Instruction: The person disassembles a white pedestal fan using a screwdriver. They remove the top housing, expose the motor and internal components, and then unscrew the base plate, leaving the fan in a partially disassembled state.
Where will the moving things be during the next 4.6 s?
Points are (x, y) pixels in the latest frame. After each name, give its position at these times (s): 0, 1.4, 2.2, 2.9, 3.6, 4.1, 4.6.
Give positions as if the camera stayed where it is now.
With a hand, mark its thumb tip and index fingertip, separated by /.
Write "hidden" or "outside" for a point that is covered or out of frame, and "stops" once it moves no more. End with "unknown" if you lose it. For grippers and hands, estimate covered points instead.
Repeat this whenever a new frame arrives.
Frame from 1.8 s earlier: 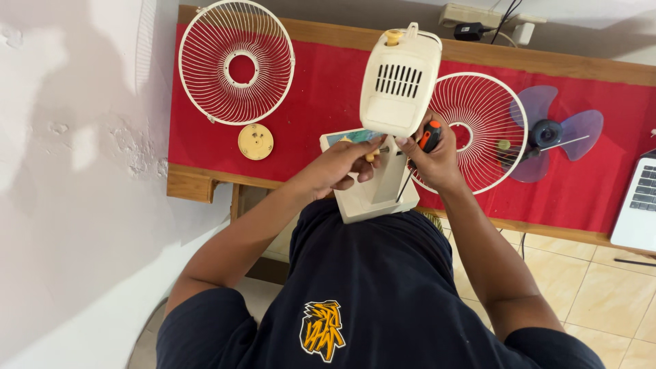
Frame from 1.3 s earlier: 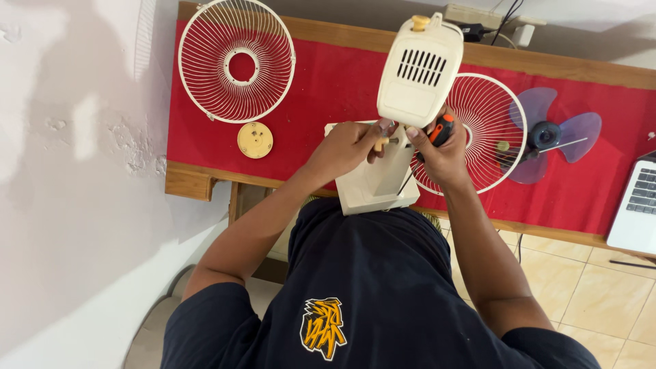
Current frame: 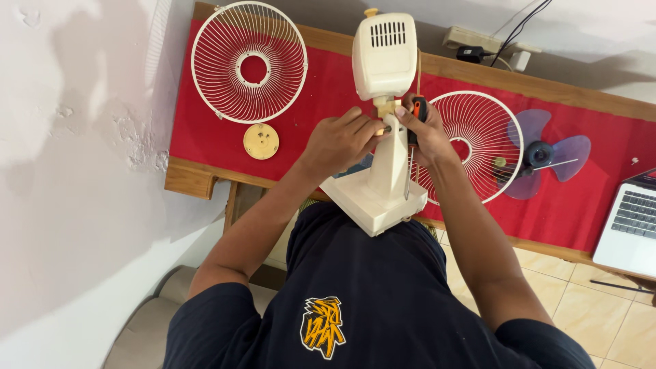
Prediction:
white fan body with motor and base: (387, 159) (395, 167) (394, 164) (395, 168) stops
orange and black screwdriver: (414, 133) (419, 143) (418, 144) (420, 148) (420, 150) (428, 150) (426, 150)
bolt with yellow wing knob: (382, 130) (397, 136) (399, 131) (401, 138) (394, 146) (372, 111) (339, 115)
white vented motor housing cover: (385, 54) (402, 65) (407, 67) (410, 71) (408, 75) (423, 75) (416, 78)
left hand: (381, 137)/(379, 126) (399, 140)/(394, 131) (401, 137)/(395, 126) (403, 147)/(397, 132) (384, 143)/(391, 133) (370, 107)/(351, 126) (343, 116)/(336, 112)
right hand: (397, 110)/(407, 110) (410, 114)/(403, 112) (410, 115)/(405, 116) (410, 119)/(410, 120) (409, 123)/(407, 124) (422, 120)/(405, 117) (418, 124)/(401, 121)

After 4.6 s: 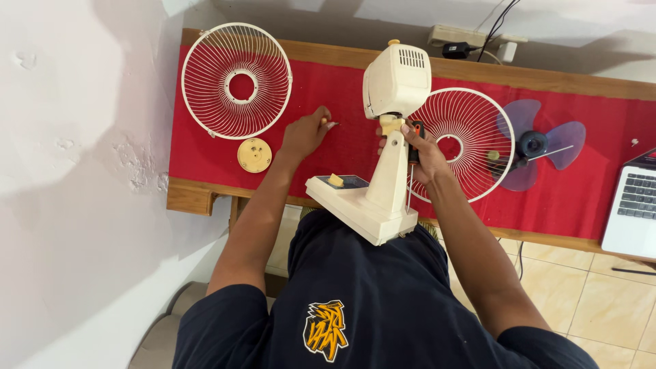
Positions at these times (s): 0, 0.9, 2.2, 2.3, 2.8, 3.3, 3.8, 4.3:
white fan body with motor and base: (388, 172) (388, 176) (384, 170) (382, 169) (377, 169) (379, 168) (374, 160) (366, 168)
orange and black screwdriver: (414, 151) (413, 153) (418, 158) (421, 156) (409, 168) (412, 166) (412, 132) (406, 144)
white vented motor housing cover: (398, 80) (397, 82) (398, 100) (394, 101) (382, 103) (376, 115) (360, 104) (365, 113)
left hand: (332, 123)/(325, 120) (405, 121)/(381, 46) (399, 150)/(374, 55) (400, 137)/(375, 54) (396, 153)/(349, 60) (386, 141)/(364, 83) (370, 121)/(349, 65) (374, 133)/(350, 66)
right hand: (404, 125)/(388, 124) (400, 129)/(387, 133) (396, 146)/(398, 131) (398, 148)/(411, 141) (387, 150)/(408, 158) (385, 160)/(408, 160) (386, 143)/(391, 105) (379, 151)/(387, 121)

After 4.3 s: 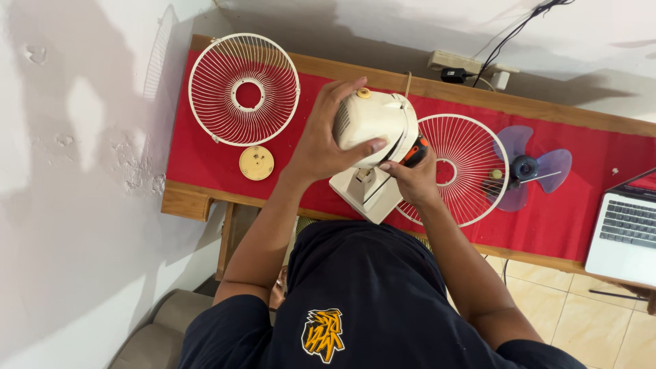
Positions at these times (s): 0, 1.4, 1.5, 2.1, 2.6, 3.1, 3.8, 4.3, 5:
white fan body with motor and base: (369, 179) (371, 189) (371, 191) (383, 193) (386, 193) (385, 192) (378, 185) (368, 190) (366, 179)
orange and black screwdriver: (408, 159) (393, 187) (404, 176) (517, 187) (503, 196) (509, 204) (538, 211) (432, 161) (414, 176)
white round wire fan grille: (448, 170) (448, 170) (448, 170) (448, 170) (448, 170) (452, 170) (485, 162) (475, 164) (475, 164)
white vented motor housing cover: (371, 126) (381, 138) (385, 140) (367, 157) (367, 162) (358, 168) (352, 150) (372, 143) (400, 130)
left hand: (381, 146)/(362, 82) (351, 91)/(395, 90) (356, 93)/(399, 93) (339, 116)/(381, 114) (339, 129)/(377, 121) (327, 135)/(366, 124) (316, 121)/(346, 109) (343, 109)/(365, 100) (370, 93)/(384, 84)
right hand: (382, 164)/(390, 136) (411, 143)/(391, 134) (413, 143)/(401, 142) (489, 171)/(505, 184) (472, 180)/(497, 185) (495, 193)/(499, 185) (519, 193)/(533, 204) (423, 158)/(434, 146) (377, 175)/(435, 111)

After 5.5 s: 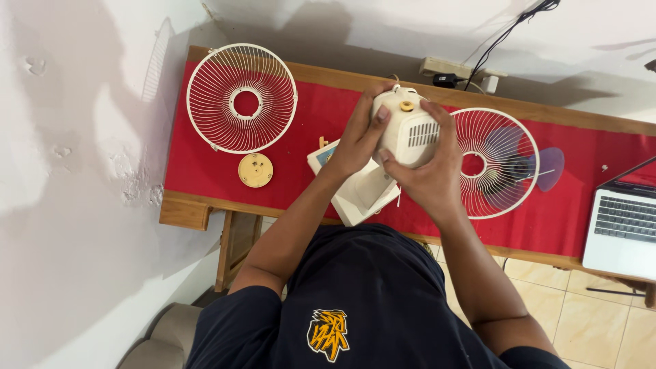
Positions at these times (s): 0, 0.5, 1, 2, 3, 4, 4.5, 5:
white fan body with motor and base: (369, 180) (385, 178) (386, 181) (395, 186) (399, 186) (399, 187) (398, 183) (397, 178)
white vented motor housing cover: (412, 129) (429, 112) (441, 122) (447, 132) (455, 134) (464, 127) (485, 115) (488, 113)
left hand: (387, 106)/(394, 84) (401, 99)/(395, 67) (415, 135)/(417, 75) (424, 151)/(418, 96) (425, 161)/(424, 99) (429, 163)/(424, 96) (422, 155)/(412, 92) (413, 153)/(403, 96)
right hand: (382, 156)/(427, 104) (430, 134)/(450, 79) (448, 145)/(465, 89) (460, 113)/(456, 105) (468, 118)/(468, 110) (467, 105)/(474, 100) (525, 85)/(515, 80) (543, 93)/(512, 82)

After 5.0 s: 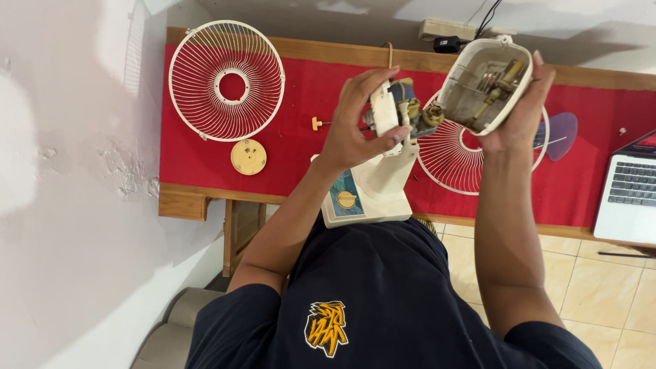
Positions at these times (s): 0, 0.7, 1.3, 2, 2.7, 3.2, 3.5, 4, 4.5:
white fan body with motor and base: (390, 164) (363, 162) (354, 160) (342, 169) (377, 182) (357, 188) (341, 157) (336, 149) (364, 151)
white vented motor housing cover: (486, 86) (390, 79) (348, 89) (352, 82) stops
round yellowish gearbox cap: (433, 116) (387, 131) (382, 136) (359, 150) (431, 177) (403, 189) (370, 137) (355, 119) (400, 123)
left hand: (405, 135)/(392, 74) (358, 153)/(336, 100) (357, 161)/(329, 108) (326, 179)/(306, 129) (417, 208)/(407, 158) (386, 222)/(369, 173) (342, 152)/(321, 104) (316, 131)/(309, 80) (373, 137)/(351, 83)
right hand: (546, 59)/(512, 49) (415, 51)/(379, 58) (360, 54)/(364, 72) (362, 96)/(360, 89) (342, 125)/(338, 120) (355, 145)/(349, 136) (375, 149)/(366, 135) (386, 152)/(381, 133) (364, 165)/(375, 142)

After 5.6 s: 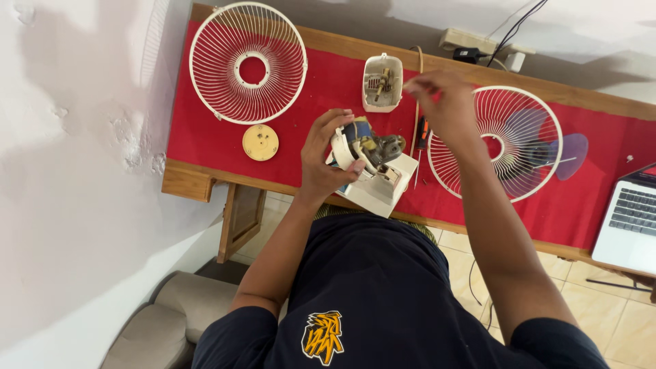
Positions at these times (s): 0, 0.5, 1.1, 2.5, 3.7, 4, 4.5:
white fan body with motor and base: (372, 167) (374, 162) (383, 154) (382, 152) (367, 145) (367, 145) (388, 145)
round yellowish gearbox cap: (412, 88) (387, 95) hidden hidden hidden hidden hidden
left hand: (369, 160)/(350, 118) (373, 148)/(355, 104) (382, 136)/(369, 81) (408, 178)/(397, 171) (386, 157)/(388, 136) (388, 163)/(377, 134) (411, 178)/(378, 117)
right hand: (409, 90)/(412, 82) (384, 101)/(387, 87) (381, 158)/(389, 100) (364, 146)/(356, 83) (349, 153)/(394, 84) (367, 158)/(413, 85) (406, 142)/(456, 94)

